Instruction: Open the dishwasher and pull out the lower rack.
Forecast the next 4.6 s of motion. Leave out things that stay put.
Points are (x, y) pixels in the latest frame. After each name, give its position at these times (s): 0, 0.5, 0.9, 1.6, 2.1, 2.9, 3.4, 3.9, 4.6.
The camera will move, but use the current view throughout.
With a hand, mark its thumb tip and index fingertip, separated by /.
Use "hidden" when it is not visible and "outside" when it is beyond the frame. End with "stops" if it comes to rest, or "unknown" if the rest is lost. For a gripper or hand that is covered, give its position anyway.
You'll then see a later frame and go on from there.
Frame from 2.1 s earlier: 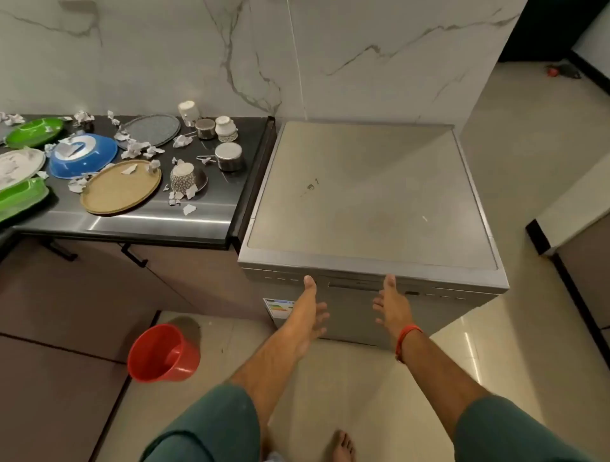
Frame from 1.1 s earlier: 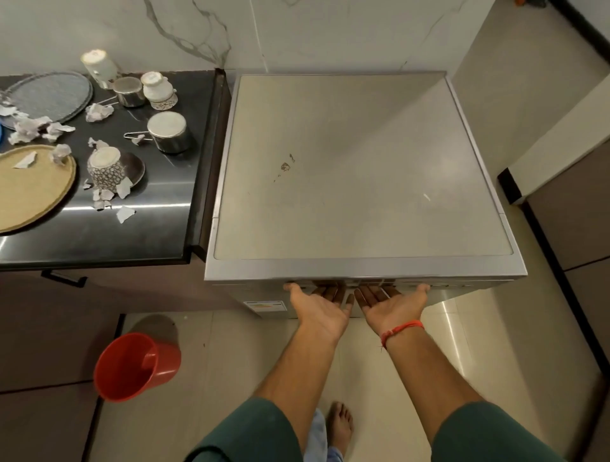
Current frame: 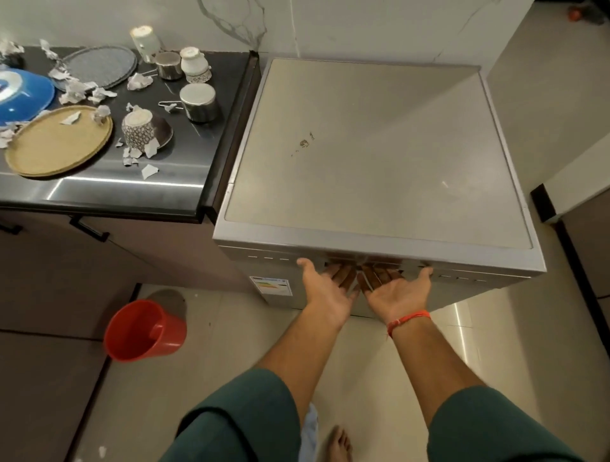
stainless steel dishwasher door: (360, 281) (359, 279) (361, 277) (363, 320) (354, 330) (350, 381) (344, 386) (342, 389) (335, 383)
left hand: (303, 254)/(344, 260) (314, 246)/(345, 250) (326, 248)/(352, 254) (340, 330)/(348, 343) (316, 358)/(312, 332) outside/(287, 449) outside outside outside
right hand: (426, 260)/(378, 253) (435, 258)/(378, 255) (407, 246)/(379, 248) (384, 335)/(369, 345) (360, 360)/(370, 345) outside/(362, 460) outside outside outside

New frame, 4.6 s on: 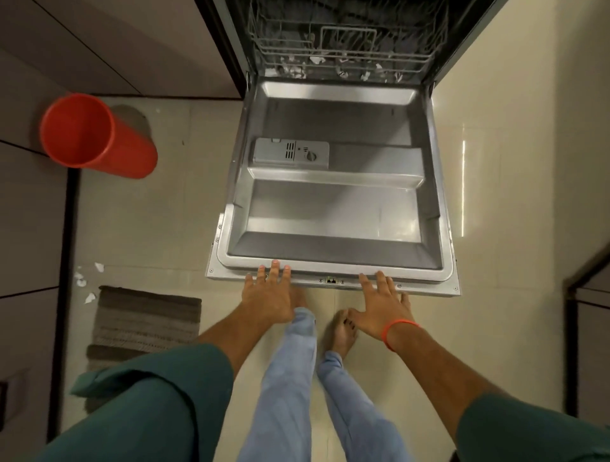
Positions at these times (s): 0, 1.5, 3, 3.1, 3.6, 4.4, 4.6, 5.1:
lower wire dishwasher rack: (348, 40) (348, 40) (346, 33) (347, 35) (345, 67) (339, 133) (339, 148) (339, 149)
left hand: (295, 309)/(286, 262) (285, 120)/(283, 115) (305, 80)/(305, 49) (306, 91)/(305, 57) (295, 145)/(300, 111) (282, 232)/(292, 208) (281, 246)/(290, 223) (280, 232)/(289, 219)
right hand: (347, 308)/(363, 270) (385, 148)/(386, 132) (364, 56)/(366, 27) (364, 66)/(364, 37) (357, 97)/(356, 106) (348, 214)/(345, 204) (347, 227)/(344, 217) (338, 234)/(345, 215)

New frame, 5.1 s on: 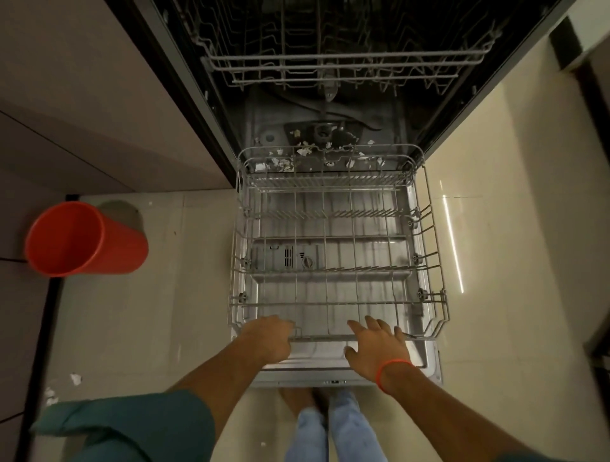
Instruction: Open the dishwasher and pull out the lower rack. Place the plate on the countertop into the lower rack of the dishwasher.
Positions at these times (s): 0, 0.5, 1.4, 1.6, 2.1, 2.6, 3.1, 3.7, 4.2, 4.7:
lower wire dishwasher rack: (335, 243) (331, 229) stops
left hand: (282, 345)/(291, 324) (287, 311)/(279, 271) unknown
right hand: (346, 344)/(350, 317) (350, 298)/(359, 263) unknown

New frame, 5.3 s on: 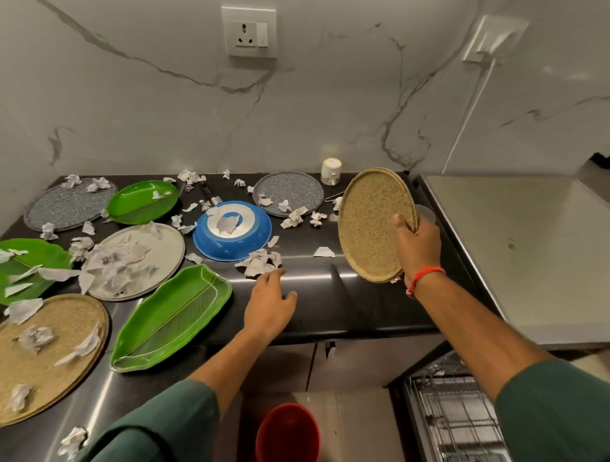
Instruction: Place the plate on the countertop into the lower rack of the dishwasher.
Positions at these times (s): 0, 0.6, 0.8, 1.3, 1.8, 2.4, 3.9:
tan speckled round plate: (376, 225) (478, 320) (545, 376) outside outside outside outside
left hand: (294, 291)/(283, 266) (419, 305)/(418, 294) (490, 341)/(487, 330) outside outside outside outside
right hand: (398, 213)/(392, 212) (549, 302)/(536, 303) outside outside outside outside outside

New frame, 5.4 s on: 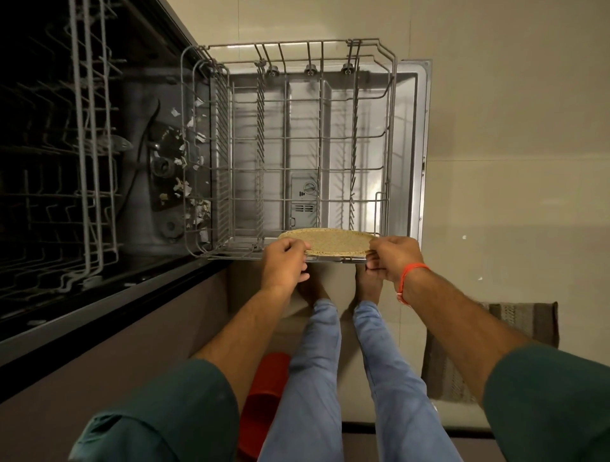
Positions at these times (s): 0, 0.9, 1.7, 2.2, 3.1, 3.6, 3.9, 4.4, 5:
left hand: (300, 244)/(310, 245) (322, 254)/(327, 249) (300, 249)/(305, 246) (301, 249)/(307, 251) (304, 242)/(304, 237) (288, 235)/(270, 226) (265, 243)/(241, 233) unknown
right hand: (372, 245)/(369, 246) (363, 248)/(369, 242) (362, 259)/(358, 258) (370, 248)/(367, 251) (366, 244)/(364, 246) (365, 228)/(379, 208) (350, 222)/(361, 198) unknown

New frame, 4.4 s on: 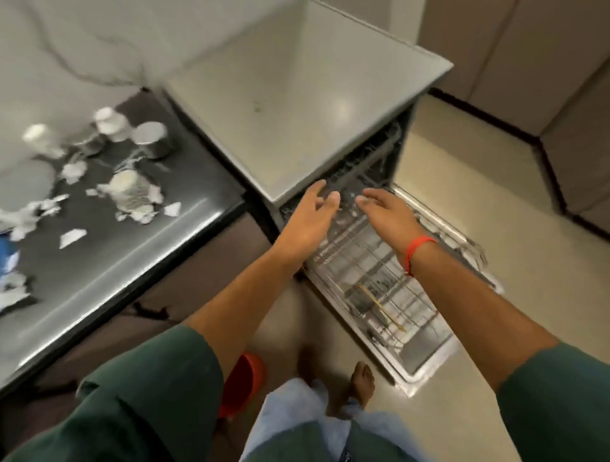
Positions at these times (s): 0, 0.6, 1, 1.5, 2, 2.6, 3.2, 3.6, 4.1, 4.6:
tan speckled round plate: hidden outside outside outside outside outside (6, 282) (275, 229) (439, 248) (417, 279)
left hand: (337, 189)/(324, 178) outside outside outside outside outside outside (202, 194)/(228, 205) (398, 201)/(407, 199) (390, 239)/(397, 236)
right hand: (356, 195)/(359, 188) outside outside outside outside outside (22, 228)/(32, 242) (315, 177)/(295, 189) (497, 250)/(489, 245) (461, 303)/(455, 291)

